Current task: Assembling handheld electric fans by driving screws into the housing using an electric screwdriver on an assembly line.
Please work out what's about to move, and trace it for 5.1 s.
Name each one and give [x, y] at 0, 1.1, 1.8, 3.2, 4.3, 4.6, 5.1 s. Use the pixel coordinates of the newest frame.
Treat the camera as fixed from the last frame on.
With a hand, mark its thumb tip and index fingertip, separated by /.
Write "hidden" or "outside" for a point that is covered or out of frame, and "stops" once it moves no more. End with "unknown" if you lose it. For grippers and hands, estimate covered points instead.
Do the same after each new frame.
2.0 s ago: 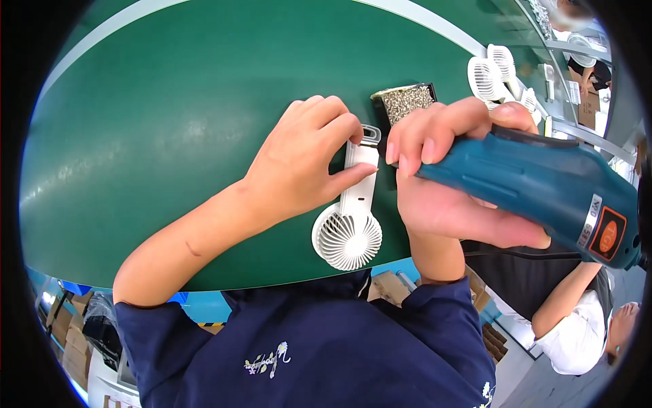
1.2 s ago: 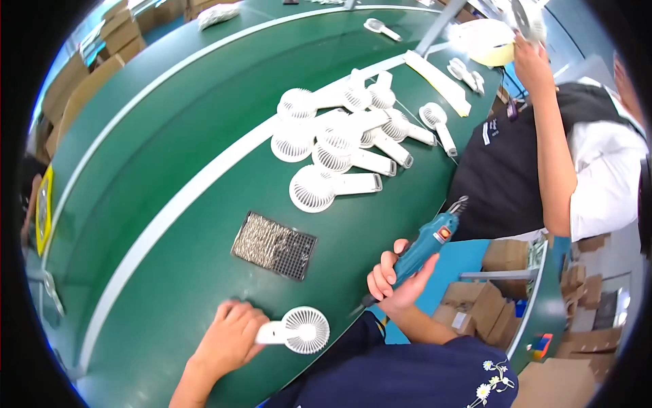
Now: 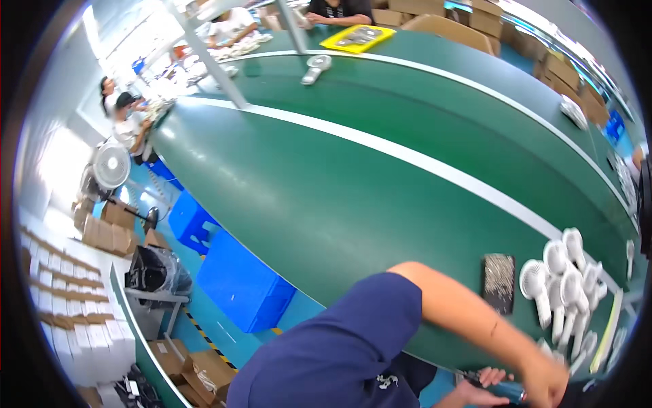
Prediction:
teal electric screwdriver: [501, 388] [506, 399] hidden [567, 325] [551, 334] [549, 329] [547, 322]
white handheld fan: [550, 355] [552, 371] stops
white handheld fan: [316, 69] [316, 69] [316, 69] [494, 300] [481, 310] [477, 313] [483, 305]
left hand: [538, 407]/outside outside outside [470, 289]/[474, 274] [475, 320]/[487, 307] [471, 319]/[479, 312] [478, 310]/[489, 296]
right hand: [510, 391]/[511, 367] outside/[522, 396] [527, 407]/[508, 403] [567, 358]/[570, 302] [566, 357]/[571, 313] [565, 351]/[566, 309] [545, 363]/[556, 297]

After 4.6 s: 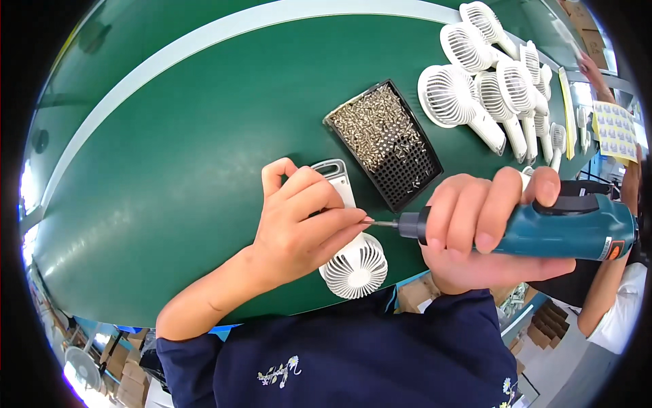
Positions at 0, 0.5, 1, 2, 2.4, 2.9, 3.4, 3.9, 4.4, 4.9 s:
teal electric screwdriver: [525, 228] [525, 270] [514, 243] [524, 257] [530, 232] [520, 193] [506, 273] [483, 278] [529, 269] [481, 238]
white handheld fan: [348, 243] [339, 251] [337, 251] [333, 251] [331, 252] [333, 257] [320, 265] [315, 270] [365, 288] [599, 204]
left hand: [355, 224]/[357, 215] [355, 205]/[352, 180] unknown
right hand: [573, 275]/[554, 183] [536, 340]/[542, 223] [525, 307]/[482, 179] [560, 323]/[566, 215] [573, 291]/[575, 186] [579, 236]/[556, 140] [518, 347]/[462, 206] [484, 347]/[374, 183] [534, 303]/[535, 259] [488, 246]/[478, 226]

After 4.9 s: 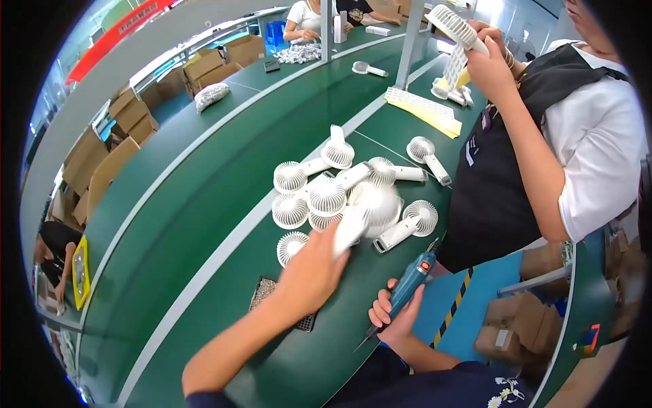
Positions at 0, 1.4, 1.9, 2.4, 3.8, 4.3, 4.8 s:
teal electric screwdriver: [405, 288] hidden hidden [396, 277] [260, 314] [259, 310] [265, 317]
white handheld fan: [362, 216] hidden hidden hidden hidden [381, 145] [381, 145]
right hand: [422, 284]/[390, 286] [425, 251]/[398, 274] [426, 224]/[407, 249] [415, 263]/[386, 267] [267, 312]/[244, 321] [263, 310]/[245, 321] [273, 301]/[252, 313]

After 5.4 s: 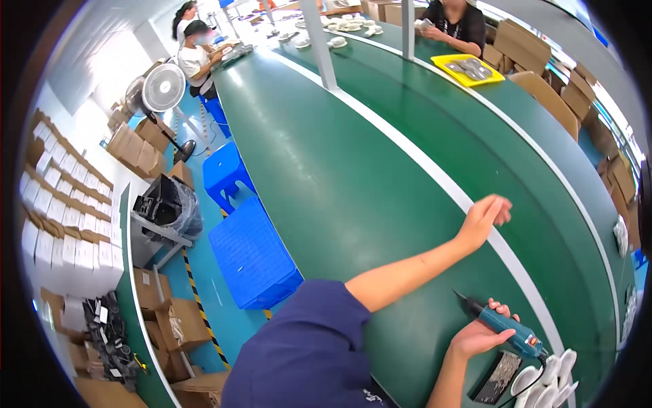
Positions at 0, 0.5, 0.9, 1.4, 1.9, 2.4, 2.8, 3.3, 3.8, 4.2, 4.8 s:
teal electric screwdriver: [502, 325] [505, 273] [488, 275] [494, 275] stops
left hand: [499, 199]/[508, 208] [482, 206]/[482, 215] [483, 213]/[481, 223] stops
right hand: [515, 332]/[512, 312] [501, 264]/[510, 258] [479, 264]/[496, 258] [489, 265]/[502, 258] [491, 260]/[502, 252] stops

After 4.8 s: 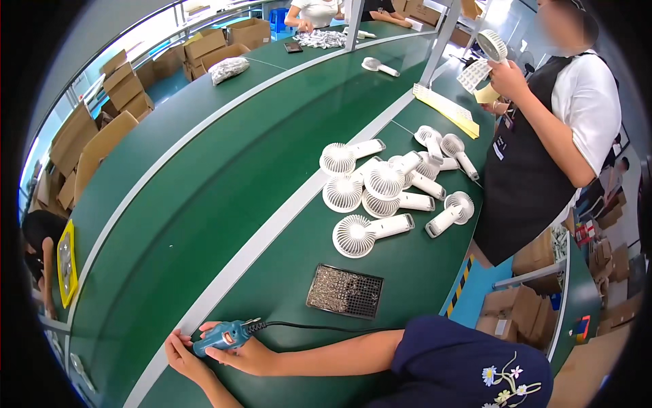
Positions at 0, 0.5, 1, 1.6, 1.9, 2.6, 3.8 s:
teal electric screwdriver: [222, 339] [222, 338] [220, 335] [218, 333] [207, 336] [230, 315] [224, 312]
left hand: [170, 335]/[179, 332] [170, 335]/[179, 332] [171, 332]/[178, 329] [164, 336]/[171, 330] [208, 400]/[216, 391] [501, 387]/[525, 328] [457, 337]/[460, 313]
right hand: [209, 351]/[200, 330] [210, 351]/[202, 330] [210, 346]/[201, 324] [205, 353]/[208, 351] [199, 350]/[192, 332] [222, 318]/[212, 301] [218, 313]/[210, 298]

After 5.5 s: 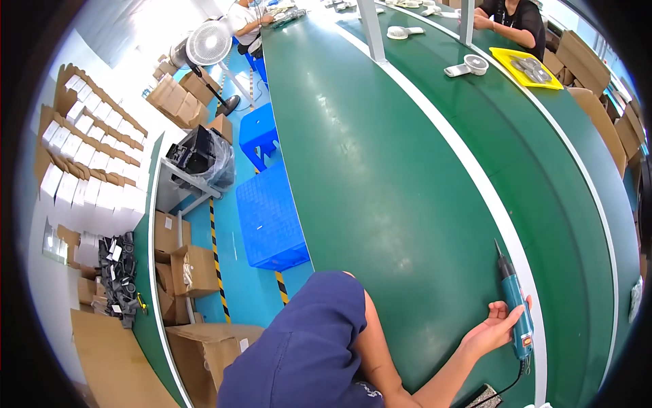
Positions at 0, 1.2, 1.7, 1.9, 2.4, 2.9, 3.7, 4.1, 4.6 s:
teal electric screwdriver: [515, 304] [513, 320] [508, 325] [505, 319] [502, 324] [499, 324] outside hidden outside
white handheld fan: [468, 67] [468, 67] [468, 67] [468, 67] [494, 83] [462, 67] [489, 366] [490, 374] [496, 371]
white handheld fan: [403, 33] [403, 33] [403, 33] [403, 33] [403, 33] [455, 56] [485, 346] [467, 362] [474, 344]
left hand: outside outside outside outside [484, 97]/[478, 77] [451, 76]/[444, 65] [469, 323]/[461, 355] [421, 390]/[418, 384] [444, 390]/[474, 384]
right hand: [524, 308]/[529, 294] [512, 307]/[523, 300] [508, 315]/[528, 306] [505, 304]/[526, 298] [502, 318]/[519, 316] [490, 314]/[511, 311] unknown

